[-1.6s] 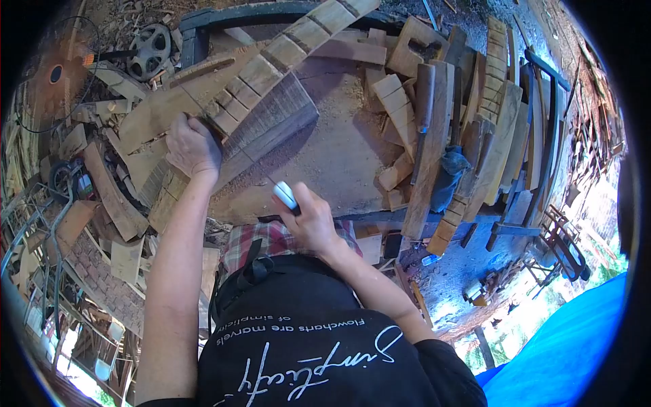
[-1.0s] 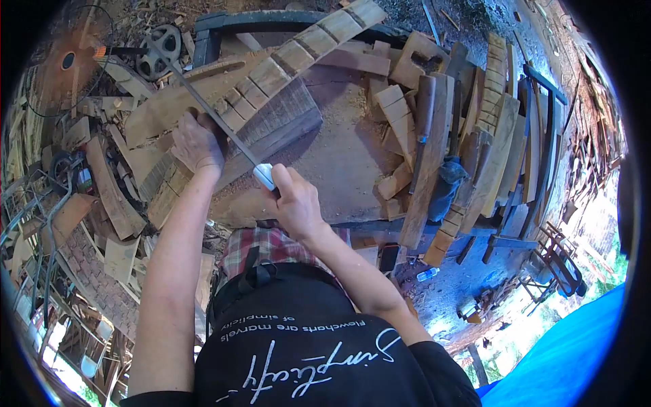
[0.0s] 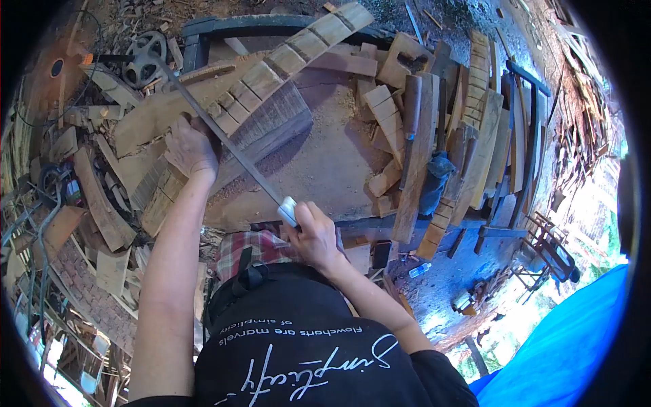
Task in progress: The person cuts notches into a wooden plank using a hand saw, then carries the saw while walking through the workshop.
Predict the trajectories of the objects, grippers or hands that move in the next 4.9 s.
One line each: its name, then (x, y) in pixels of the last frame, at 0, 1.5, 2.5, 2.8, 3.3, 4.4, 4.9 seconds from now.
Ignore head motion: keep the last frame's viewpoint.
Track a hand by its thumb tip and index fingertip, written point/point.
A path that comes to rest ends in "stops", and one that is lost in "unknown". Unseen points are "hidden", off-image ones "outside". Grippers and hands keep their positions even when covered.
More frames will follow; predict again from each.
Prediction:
hand saw with white handle: (230, 146) (208, 169) (193, 200) (196, 193) (179, 188) (176, 178) (176, 176)
curved notched wooden plank: (258, 84) (212, 131) (218, 122) (222, 119) (225, 119) (224, 117) (218, 118)
left hand: (195, 118)/(192, 120) (139, 153)/(151, 153) (170, 163)/(169, 164) stops
right hand: (283, 217)/(295, 212) (275, 248)/(284, 238) (248, 257)/(254, 251) (253, 255)/(258, 248) (233, 245)/(235, 236) (222, 224)/(227, 216) (224, 225)/(228, 216)

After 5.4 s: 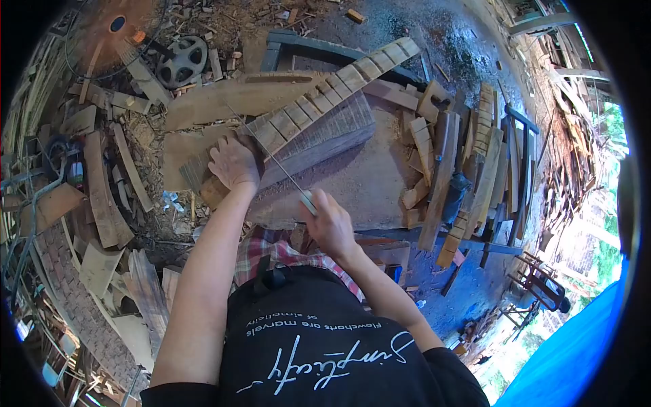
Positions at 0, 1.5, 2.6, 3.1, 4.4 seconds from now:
hand saw with white handle: (273, 158) (285, 172) (258, 140) (266, 150) (258, 140)
right hand: (302, 206)/(312, 201) (328, 238)/(338, 231) (294, 196)/(304, 193) (297, 201)/(309, 198) (294, 192)/(307, 190)

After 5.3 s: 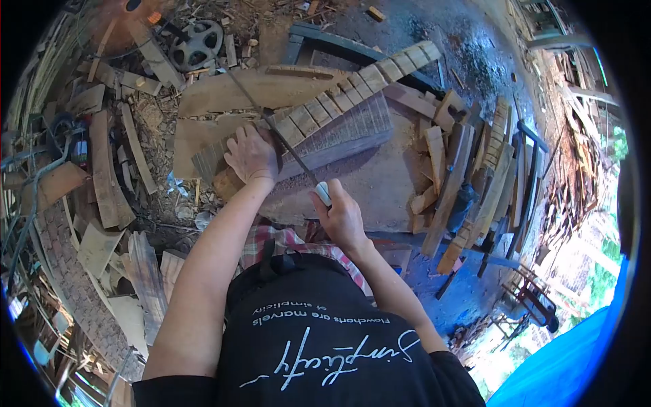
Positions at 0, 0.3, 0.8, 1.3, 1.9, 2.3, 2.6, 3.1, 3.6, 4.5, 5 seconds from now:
hand saw with white handle: (280, 137) (295, 157) (282, 143) (275, 131) (284, 143) (283, 144) (294, 153) (281, 140) (285, 141) (283, 129) (285, 132)
curved notched wooden plank: (320, 110) (320, 111) (319, 111) (319, 111) (320, 109) (319, 108) (318, 108) (317, 108) (329, 129) stops
right hand: (313, 197)/(326, 194) (332, 223)/(344, 219) (315, 198)/(325, 194) (308, 186)/(319, 183) (321, 203)/(331, 202) (313, 192)/(324, 191) (334, 216)/(345, 214) (315, 193)/(328, 190) (301, 196)/(313, 193) stops

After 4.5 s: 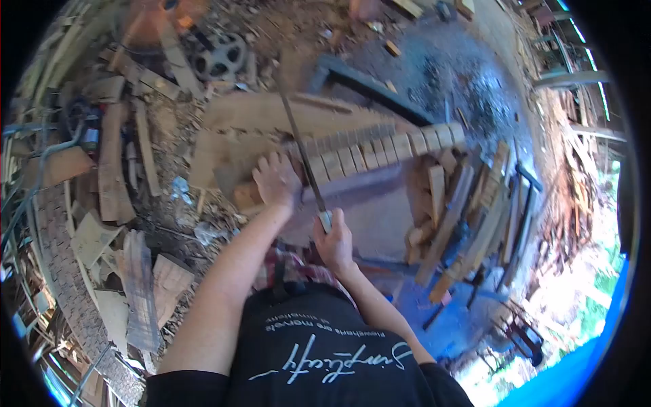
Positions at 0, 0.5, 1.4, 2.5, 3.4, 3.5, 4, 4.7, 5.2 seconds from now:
hand saw with white handle: (304, 157) (306, 159) (303, 142) (329, 165) (332, 161) (336, 156) (347, 175) (348, 167) (349, 161)
curved notched wooden plank: (346, 161) (348, 161) (349, 159) (373, 164) (372, 167) (373, 167) (380, 166) stops
left hand: (286, 168)/(281, 158) (291, 163)/(283, 154) (294, 161)/(291, 156) (310, 148)/(303, 146) (316, 143)/(309, 142) (319, 144)/(312, 144) (330, 139)/(322, 139) stops
right hand: (316, 220)/(328, 221) (315, 224)/(327, 220) (316, 214)/(327, 217) (327, 214)/(341, 212) (323, 213)/(335, 214) (327, 212)/(340, 214) (333, 240)/(346, 242) (337, 225)/(345, 226) (333, 218)/(345, 218)

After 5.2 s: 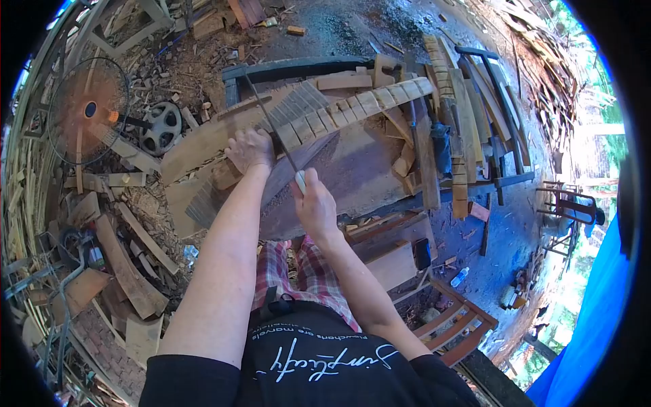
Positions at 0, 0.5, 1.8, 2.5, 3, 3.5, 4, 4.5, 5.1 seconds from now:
hand saw with white handle: (277, 133) (281, 142) (277, 131) (289, 158) (282, 145) (278, 135) (274, 128) (274, 129) (288, 155)
right hand: (296, 190)/(307, 183) (303, 200)/(314, 197) (299, 194)/(312, 192) (317, 228)/(326, 226) (309, 213)/(318, 210) (303, 204)/(312, 200) (296, 190)/(304, 187) (297, 185)/(306, 187) (316, 230)/(323, 227)

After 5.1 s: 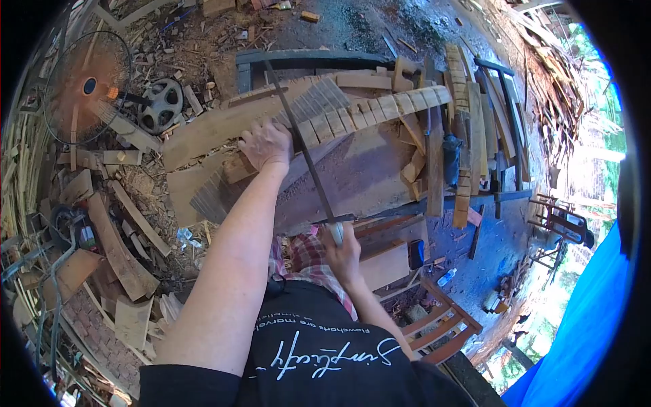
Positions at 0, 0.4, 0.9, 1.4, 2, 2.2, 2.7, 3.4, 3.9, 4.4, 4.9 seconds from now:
hand saw with white handle: (305, 154) (297, 130) (301, 143) (306, 156) (305, 150) (294, 126) (302, 141) (294, 126) (290, 117) (290, 118) (296, 127)
right hand: (328, 232)/(334, 229) (318, 204)/(325, 203) (321, 216)/(327, 215) (330, 236)/(335, 233) (327, 221)/(333, 219) (314, 185)/(322, 184) (321, 209)/(329, 207) (314, 189)/(324, 187) (310, 179)/(319, 177) (310, 182)/(320, 178) (313, 193)/(324, 191)

